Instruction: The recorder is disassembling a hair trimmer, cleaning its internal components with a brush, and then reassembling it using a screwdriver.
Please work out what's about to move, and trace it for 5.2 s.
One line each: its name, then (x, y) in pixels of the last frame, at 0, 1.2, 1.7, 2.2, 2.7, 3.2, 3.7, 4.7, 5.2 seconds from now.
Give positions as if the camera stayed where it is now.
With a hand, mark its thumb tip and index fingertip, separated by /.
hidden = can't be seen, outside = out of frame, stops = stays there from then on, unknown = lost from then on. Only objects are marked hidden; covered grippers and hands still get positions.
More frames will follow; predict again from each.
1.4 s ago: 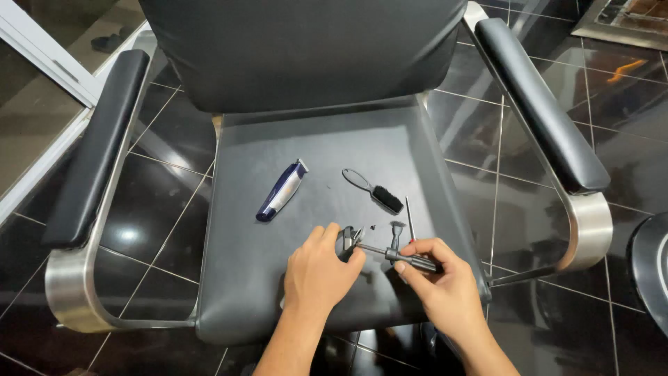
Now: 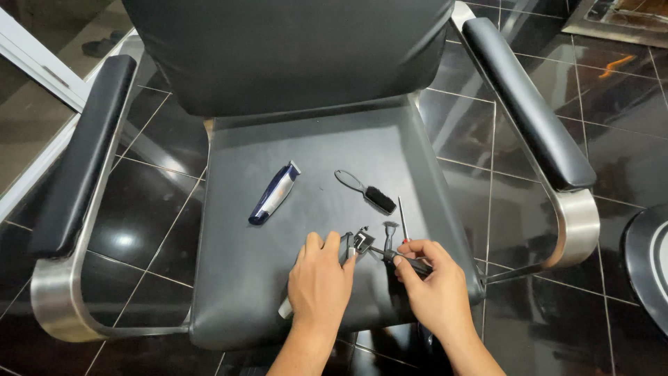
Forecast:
black and grey hair clipper body: (347, 249) (340, 262) (359, 275) (363, 279) (363, 277) (361, 278) (358, 279) (355, 292) (360, 302)
black-handled screwdriver: (400, 260) (405, 245) (397, 246) (401, 249) (403, 247) (407, 244) (436, 229) (397, 241) (393, 247)
small cutter blade with black plastic guide: hidden (349, 251) (369, 266) (372, 272) (373, 269) (383, 264) (397, 246) hidden hidden
left hand: (355, 258)/(336, 247) (368, 275)/(360, 258) (385, 292)/(377, 275) (387, 302)/(377, 288) (386, 298)/(378, 288) (385, 297)/(377, 285) (385, 299)/(375, 284) (386, 306)/(377, 286) (391, 312)/(385, 287)
right hand: (398, 259)/(401, 252) (419, 251)/(406, 237) (387, 273)/(383, 266) (391, 276)/(389, 274) (391, 273)/(388, 270) (399, 269)/(399, 267) (410, 256)/(413, 251) (381, 281)/(377, 262) (385, 293)/(380, 278)

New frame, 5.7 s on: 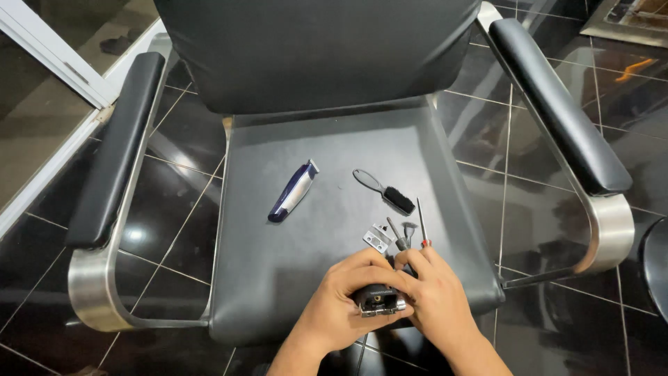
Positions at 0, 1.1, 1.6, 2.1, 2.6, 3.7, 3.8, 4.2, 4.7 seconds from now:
black and grey hair clipper body: (378, 300) (374, 279) (376, 272) (384, 292) (387, 290) (386, 293) (387, 294) (383, 293) (374, 286)
black-handled screwdriver: (403, 247) (413, 245) (409, 243) (408, 244) (407, 243) (426, 238) (429, 238) (450, 231) (442, 230)
left hand: (410, 312)/(406, 287) (402, 286)/(390, 264) (400, 285)/(383, 258) (404, 297)/(391, 239) (415, 305)/(396, 233) (401, 326)/(411, 248) (401, 325)/(412, 248) (393, 322)/(411, 249) (379, 308)/(394, 234)
right hand: (400, 293)/(386, 274) (399, 278)/(399, 261) (398, 276)/(398, 258) (405, 264)/(402, 259) (408, 265)/(407, 258) (418, 258)/(416, 256) (418, 258)/(417, 255) (426, 256)/(432, 256) (421, 257)/(427, 248)

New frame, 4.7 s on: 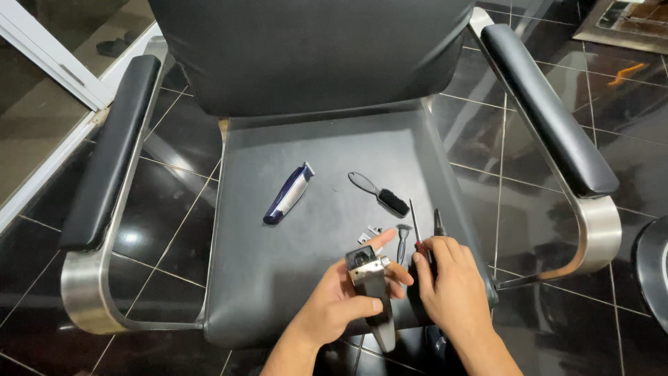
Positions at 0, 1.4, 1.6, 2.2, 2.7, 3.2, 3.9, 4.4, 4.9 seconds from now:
black and grey hair clipper body: (372, 286) (364, 284) (360, 286) (348, 288) (351, 289) (353, 293) (376, 310) (384, 315) (385, 315)
black-handled screwdriver: (439, 230) (433, 236) (430, 237) stops
left hand: (377, 307)/(392, 234) (367, 291)/(387, 254) (370, 287)/(382, 265) (365, 284)/(366, 279) (369, 293)/(374, 286) (371, 310)/(375, 303) (408, 334)/(393, 314) (418, 328)/(395, 314) (413, 331)/(400, 314)
right hand: (419, 257)/(424, 248) (423, 244)/(432, 240) (418, 247)/(429, 240) (429, 244)/(442, 237) stops

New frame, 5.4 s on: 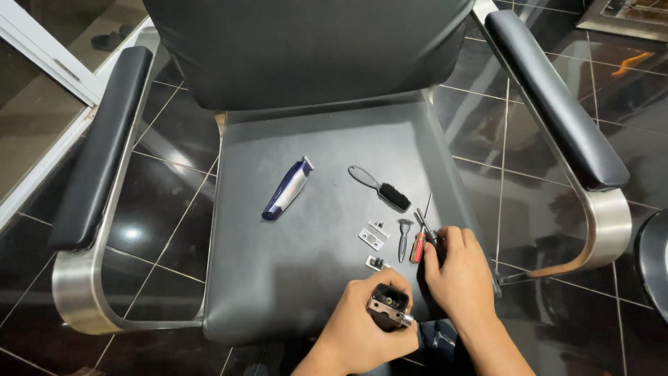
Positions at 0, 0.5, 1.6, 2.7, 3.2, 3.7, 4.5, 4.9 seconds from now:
black and grey hair clipper body: (387, 309) (388, 306) (386, 294) (385, 295) (388, 291) (396, 299) (413, 330) (407, 315)
left hand: (415, 328)/(404, 311) (425, 326)/(404, 303) (435, 326)/(398, 301) (414, 315)/(405, 268) (416, 314)/(406, 276) (417, 312)/(413, 291) (426, 331)/(428, 318) (418, 344)/(411, 303)
right hand: (427, 245)/(443, 238) (427, 246)/(442, 237) (427, 245)/(442, 238) (427, 245)/(442, 237) (426, 243)/(442, 237) (427, 245)/(443, 237) (428, 244)/(443, 238) (443, 246)/(450, 231)

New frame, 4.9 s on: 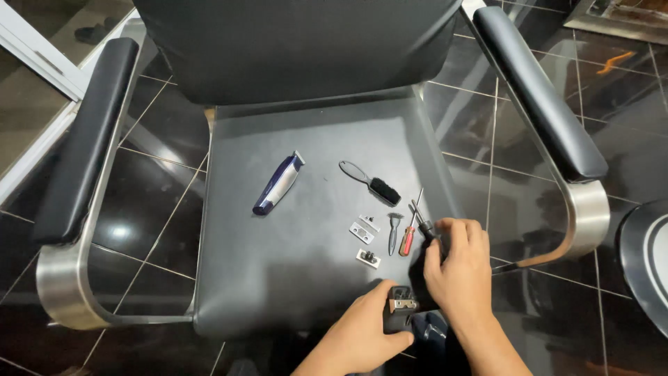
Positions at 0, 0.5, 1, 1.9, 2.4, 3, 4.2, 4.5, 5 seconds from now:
black and grey hair clipper body: (399, 308) (371, 303) (362, 295) (392, 336) (400, 337) (435, 334) (443, 329) (439, 319) (435, 316)
black-handled screwdriver: (426, 229) (431, 221) (405, 215) (413, 233) stops
small grey cleaning brush: (392, 233) (392, 233) (392, 233) (432, 248) (454, 256) (497, 338) (474, 329) (466, 326) (473, 312)
left hand: (410, 336)/(403, 297) (383, 327)/(380, 301) (372, 318)/(370, 294) (409, 339)/(405, 320) (421, 335)/(424, 306) (444, 337)/(455, 302) (444, 339)/(458, 300) (462, 340)/(458, 305) (459, 342)/(454, 314)
right hand: (434, 240)/(440, 225) (430, 228)/(440, 219) (379, 246)/(393, 233) (408, 237)/(418, 236) (454, 267)/(461, 258) (527, 342)/(521, 335) (493, 332)/(490, 324) (485, 328)/(477, 323) (504, 324)/(493, 315)

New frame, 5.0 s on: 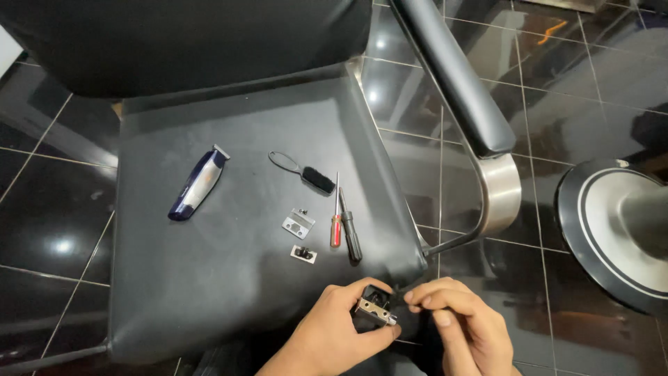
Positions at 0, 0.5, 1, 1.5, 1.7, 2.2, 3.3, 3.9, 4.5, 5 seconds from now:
black and grey hair clipper body: (374, 309) (373, 314) (369, 316) (370, 318) (367, 317) (374, 322) (379, 326) (373, 298) (376, 305) (381, 313)
small grey cleaning brush: (409, 301) (406, 303) (405, 309) (398, 311) (400, 296) (404, 304) (420, 320) (409, 307) (416, 308) (431, 300)
left hand: (397, 334)/(393, 304) (399, 344)/(399, 319) (393, 354)/(391, 337) (393, 359)/(389, 342) (390, 353)/(385, 339) (397, 361)/(392, 348) (402, 361)/(386, 347) (399, 319)/(390, 300) (400, 330)/(391, 300) (406, 339)/(398, 312)
right hand: (440, 308)/(429, 302) (431, 302)/(417, 295) (429, 304)/(420, 303) (425, 308)/(414, 309) (425, 300)/(418, 300) (435, 303)/(427, 301) (445, 313)/(431, 310) (428, 297)/(414, 295) (434, 294)/(419, 292) (456, 290)/(445, 283)

